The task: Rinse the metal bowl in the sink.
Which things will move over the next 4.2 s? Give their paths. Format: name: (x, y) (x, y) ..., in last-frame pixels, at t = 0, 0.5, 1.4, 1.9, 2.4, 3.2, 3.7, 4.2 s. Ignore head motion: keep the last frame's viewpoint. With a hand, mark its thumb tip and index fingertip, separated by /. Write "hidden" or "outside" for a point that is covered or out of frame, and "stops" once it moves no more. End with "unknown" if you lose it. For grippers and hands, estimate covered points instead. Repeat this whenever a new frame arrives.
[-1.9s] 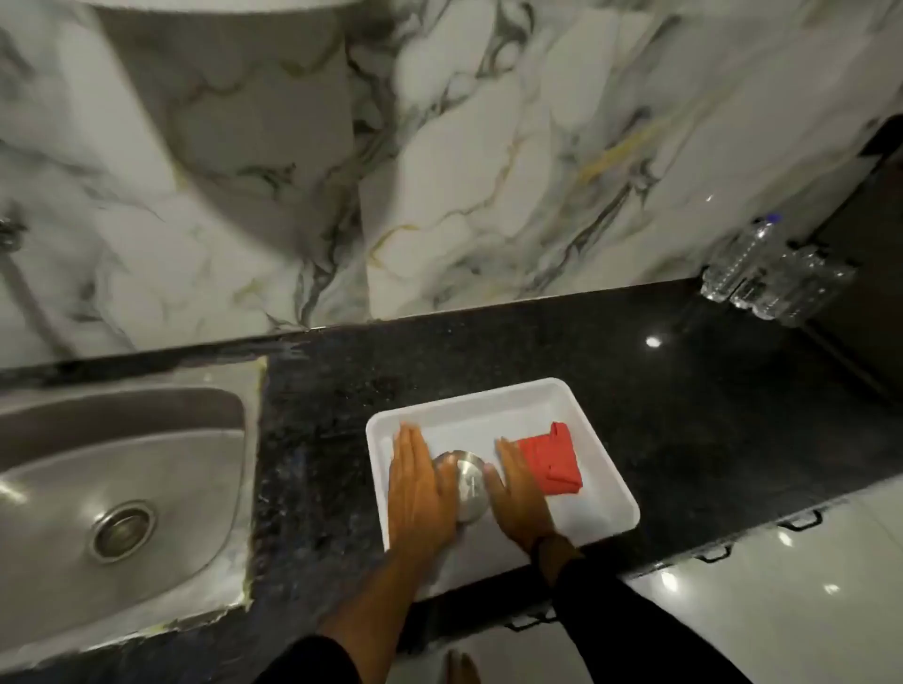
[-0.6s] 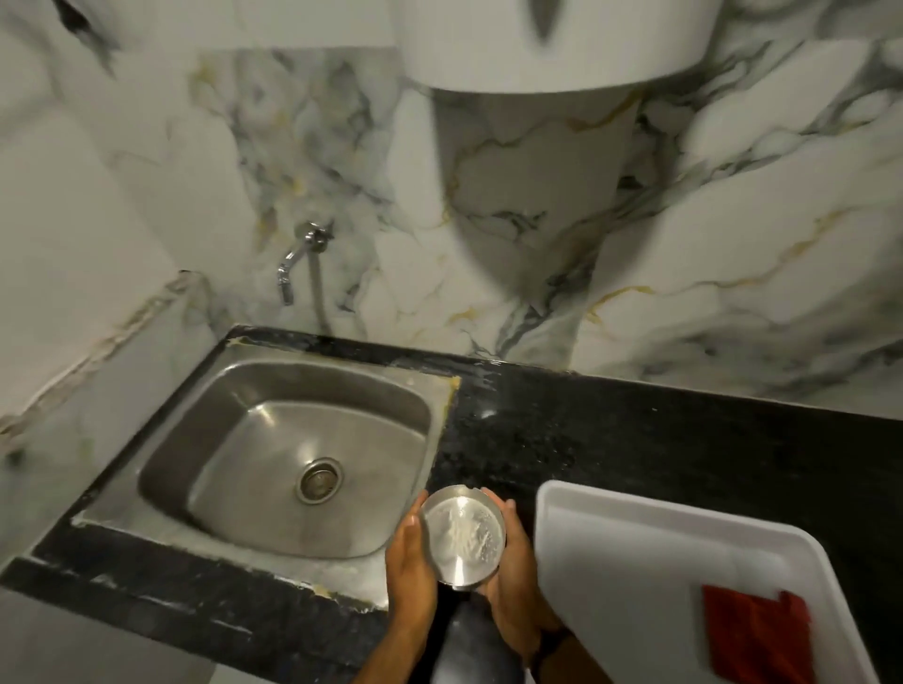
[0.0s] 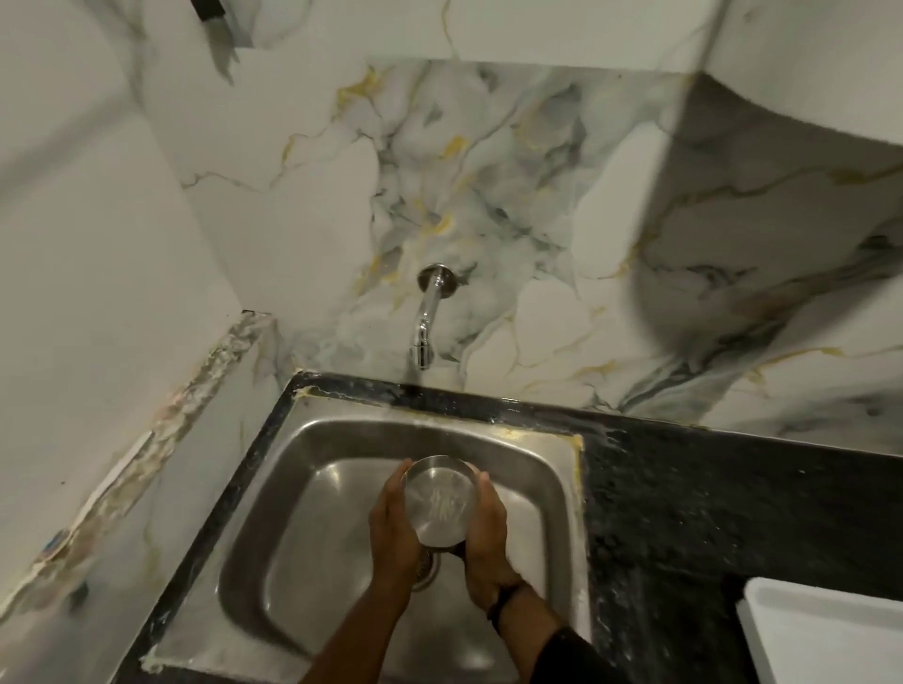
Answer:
small metal bowl: (440, 502) (416, 447) (420, 435) (414, 436) (424, 444) (428, 455) (420, 454) (433, 439)
right hand: (431, 626)/(402, 625) (458, 428)/(433, 430) (461, 418)/(441, 417) (453, 419)/(433, 415) (458, 428)/(447, 424) (461, 445)/(453, 440) (458, 445)/(447, 437) (451, 426)/(456, 411)

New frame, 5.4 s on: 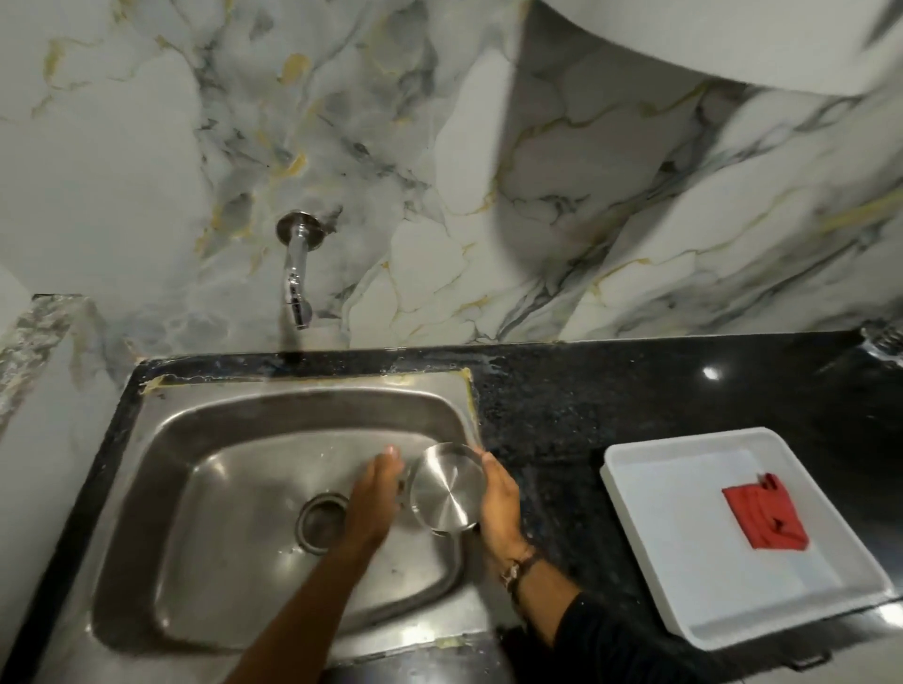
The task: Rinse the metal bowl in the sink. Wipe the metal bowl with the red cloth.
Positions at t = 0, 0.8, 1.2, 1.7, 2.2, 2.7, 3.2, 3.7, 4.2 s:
small metal bowl: (447, 488) (722, 533) (723, 535) (703, 542) (533, 523) (339, 477) (307, 530) (301, 454) (290, 449)
red cloth: (766, 513) (766, 513) (755, 512) (752, 509) (615, 459) (318, 500) (332, 568) (289, 480) (307, 441)
left hand: (400, 456)/(417, 461) (684, 516)/(689, 494) (687, 517)/(689, 497) (665, 530)/(669, 505) (482, 512)/(491, 485) (294, 475)/(317, 453) (296, 478)/(323, 477) (255, 441)/(283, 433) (251, 439)/(270, 421)
right hand: (486, 461)/(463, 456) (784, 503)/(767, 498) (792, 511)/(799, 510) (771, 503)/(763, 511) (607, 469)/(604, 450) (313, 540)/(285, 513) (340, 545)/(332, 539) (289, 513)/(259, 488) (275, 508)/(289, 464)

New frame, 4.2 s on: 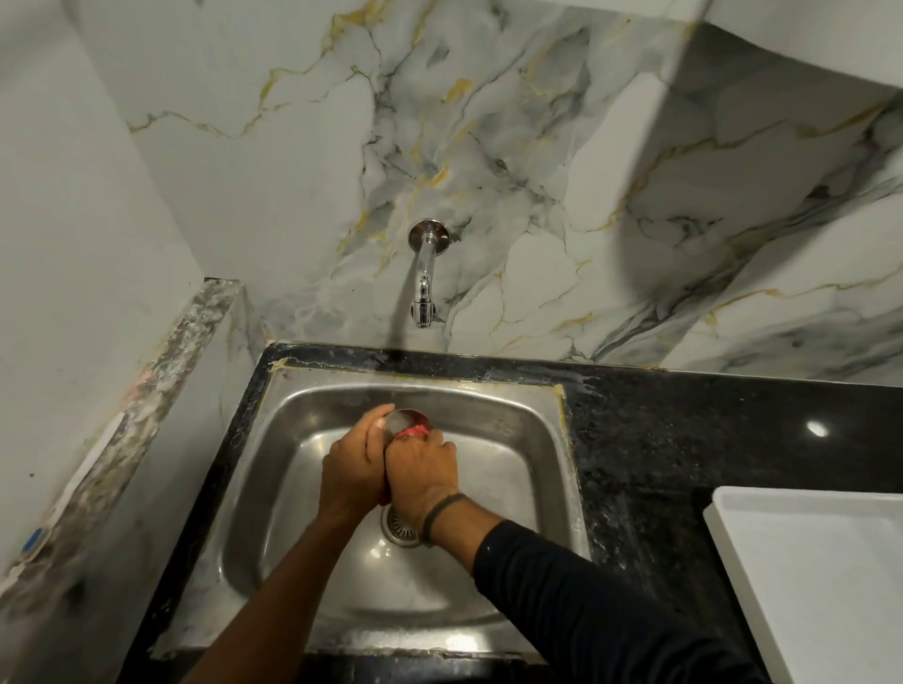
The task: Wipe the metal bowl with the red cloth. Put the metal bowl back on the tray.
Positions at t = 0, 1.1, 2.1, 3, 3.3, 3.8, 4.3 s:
small metal bowl: (405, 437) (382, 457) (358, 421) (407, 427) (530, 483) (745, 584) (854, 601)
red cloth: (413, 433) (425, 405) (410, 427) (473, 507) (749, 595) outside outside
left hand: (375, 423)/(388, 409) (360, 416)/(379, 437) (317, 431)/(330, 431) (384, 443)/(378, 434) (506, 484)/(491, 473) (729, 578)/(707, 555) (822, 588)/(807, 569)
right hand: (386, 491)/(399, 452) (416, 414)/(396, 394) (400, 428)/(399, 401) (480, 508)/(469, 480) (756, 593)/(726, 556) outside outside

